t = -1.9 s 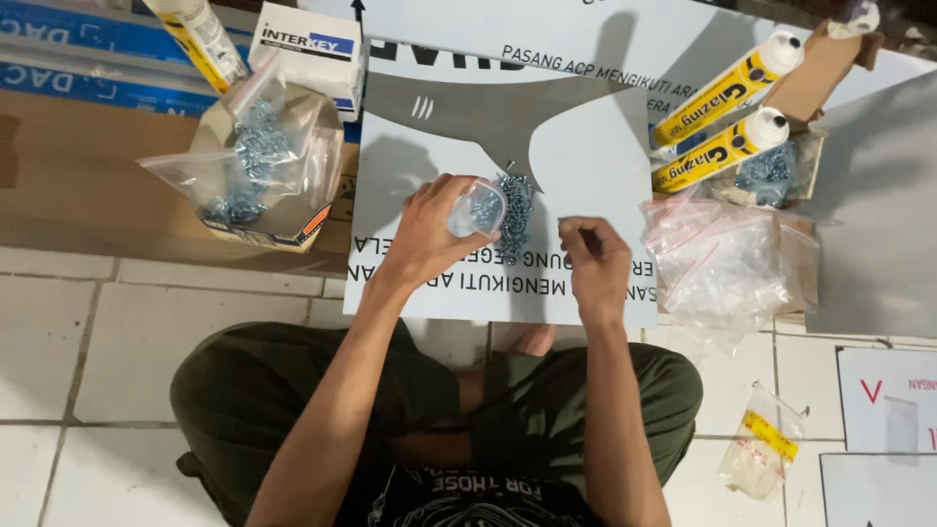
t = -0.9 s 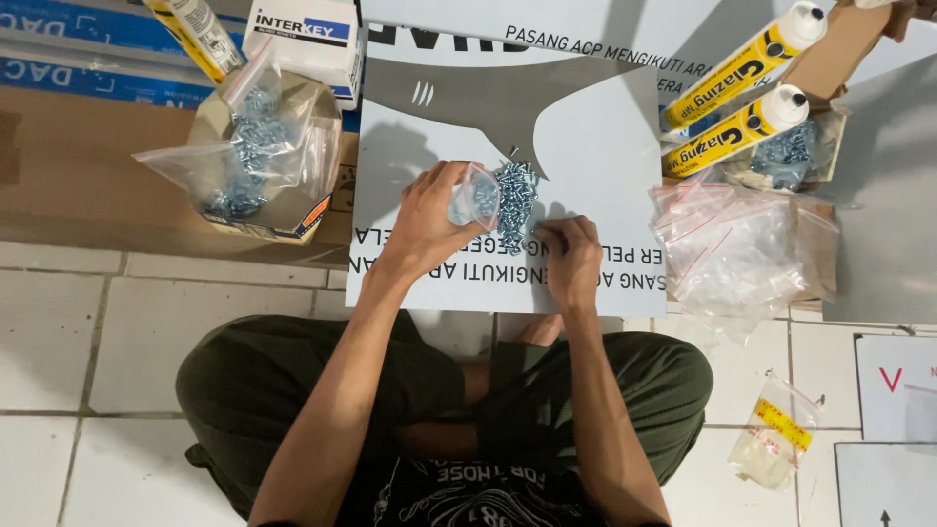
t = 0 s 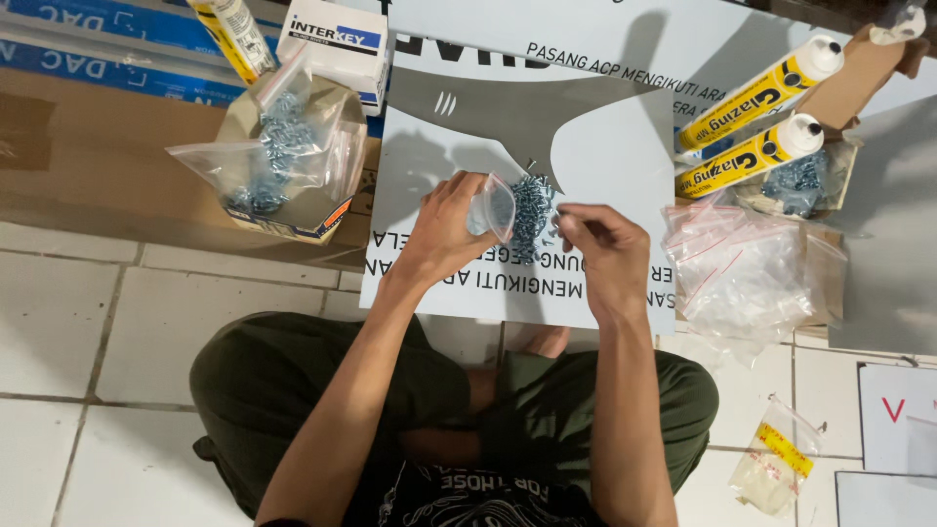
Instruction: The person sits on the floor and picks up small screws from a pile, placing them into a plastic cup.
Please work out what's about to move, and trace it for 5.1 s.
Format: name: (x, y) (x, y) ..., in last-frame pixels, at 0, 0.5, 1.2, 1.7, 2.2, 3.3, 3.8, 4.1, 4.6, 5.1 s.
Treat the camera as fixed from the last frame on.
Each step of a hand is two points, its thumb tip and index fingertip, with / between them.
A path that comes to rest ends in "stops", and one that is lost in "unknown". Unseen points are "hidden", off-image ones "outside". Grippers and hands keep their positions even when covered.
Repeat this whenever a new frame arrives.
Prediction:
right hand: (561, 219)/(562, 208) (581, 233)/(578, 217) (544, 240)/(547, 240) (513, 198)/(516, 194) (540, 259)/(543, 251) (540, 269)/(544, 265) (517, 206)/(516, 195) (545, 249)/(552, 237) (543, 250)/(546, 251) (541, 200)/(540, 191)

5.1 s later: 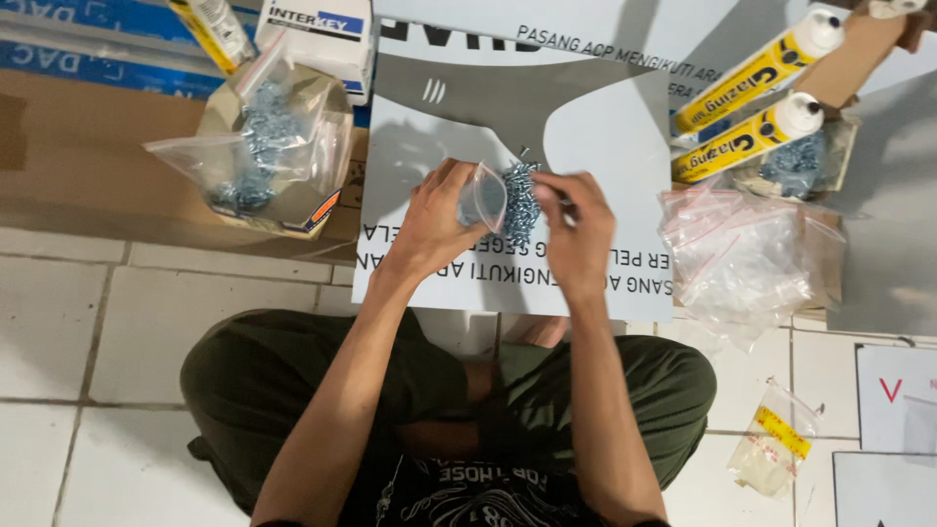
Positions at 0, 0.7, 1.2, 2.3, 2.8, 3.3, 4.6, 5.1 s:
right hand: (535, 188)/(534, 178) (534, 240)/(539, 237) (528, 248)/(533, 244) (495, 193)/(494, 169) (540, 230)/(546, 215) (556, 224)/(557, 226) (558, 218)/(555, 213) (539, 223)/(540, 217)

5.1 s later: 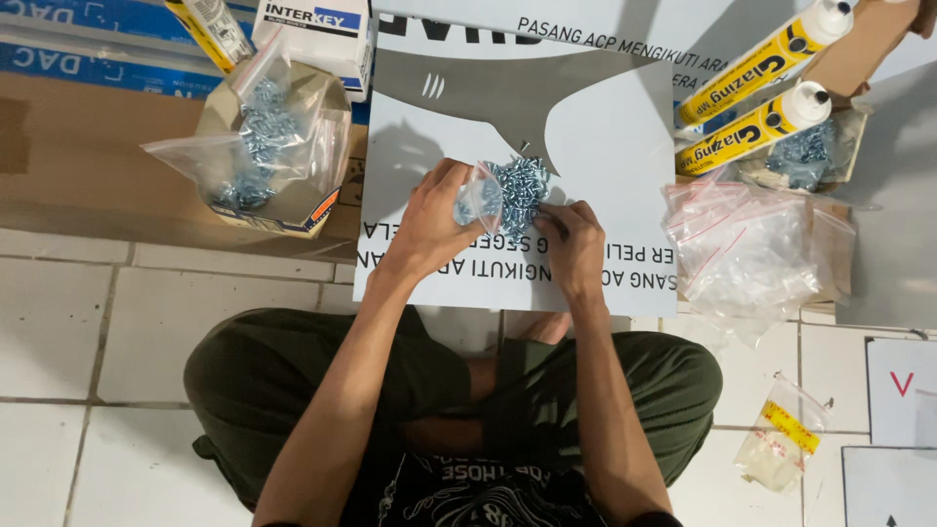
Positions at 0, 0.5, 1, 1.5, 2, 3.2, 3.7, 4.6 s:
right hand: (540, 219)/(540, 212) (528, 187)/(535, 181) (584, 175)/(578, 155) (546, 197)/(548, 192) (560, 203)/(566, 195) (557, 204)/(553, 188) (560, 222)/(560, 223) (553, 193)/(548, 173)

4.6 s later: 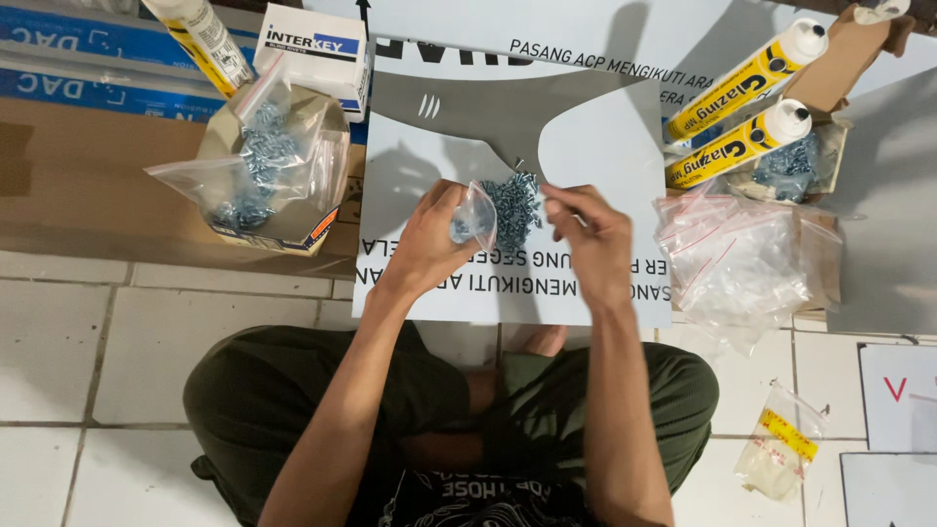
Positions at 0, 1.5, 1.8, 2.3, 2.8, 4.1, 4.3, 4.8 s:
right hand: (548, 207)/(543, 187) (538, 229)/(537, 217) (547, 231)/(550, 222) (532, 226)/(528, 218) (543, 208)/(537, 204) (530, 246)/(534, 237) (549, 240)/(552, 232) (541, 224)/(543, 217)

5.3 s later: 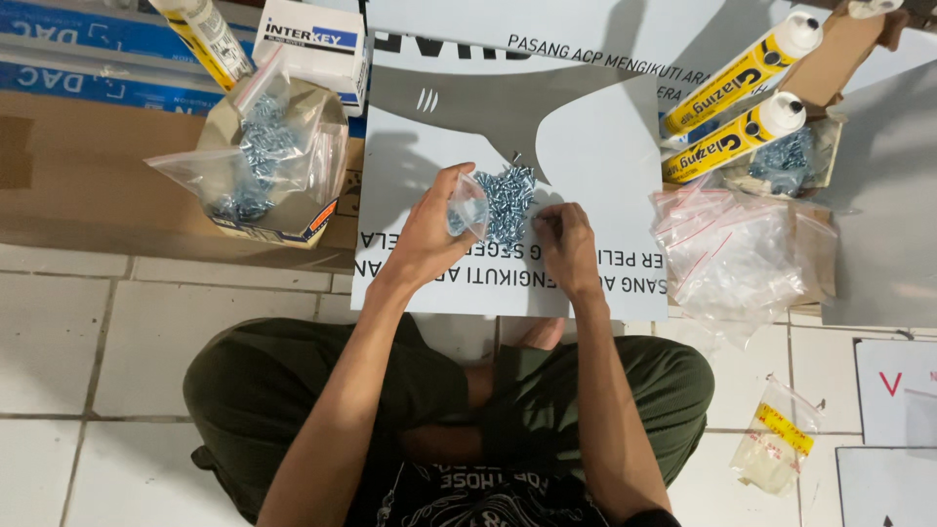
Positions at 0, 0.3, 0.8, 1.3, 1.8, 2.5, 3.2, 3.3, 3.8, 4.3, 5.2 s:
right hand: (542, 220)/(542, 213) (529, 198)/(536, 188) (554, 196)/(545, 179) (554, 208)/(552, 205) (550, 192)/(554, 190) (535, 196)/(529, 176) (538, 196)/(537, 194) (544, 199)/(543, 195) (485, 195)/(473, 182) (534, 200)/(533, 195) (486, 201)/(482, 191)

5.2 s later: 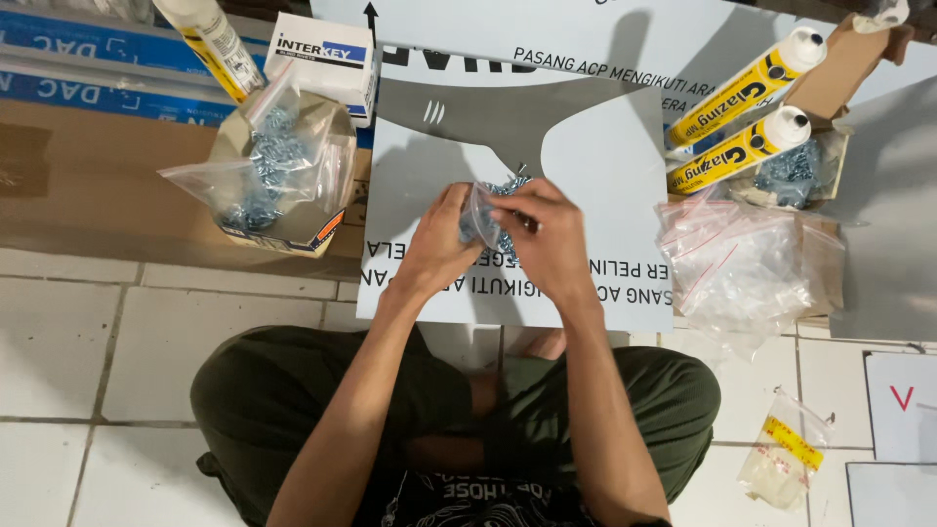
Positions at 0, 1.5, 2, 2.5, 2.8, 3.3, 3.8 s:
left hand: (484, 239)/(480, 192) (488, 242)/(483, 191) (496, 239)/(485, 200) (450, 199)/(453, 202) (458, 193)/(460, 199) (461, 196)/(464, 207) (476, 202)/(475, 203)
right hand: (492, 211)/(488, 202) (558, 206)/(559, 202) (485, 231)/(502, 212) (492, 201)/(485, 188) (473, 199)/(471, 196) (472, 198)/(483, 201) (489, 196)/(497, 208)

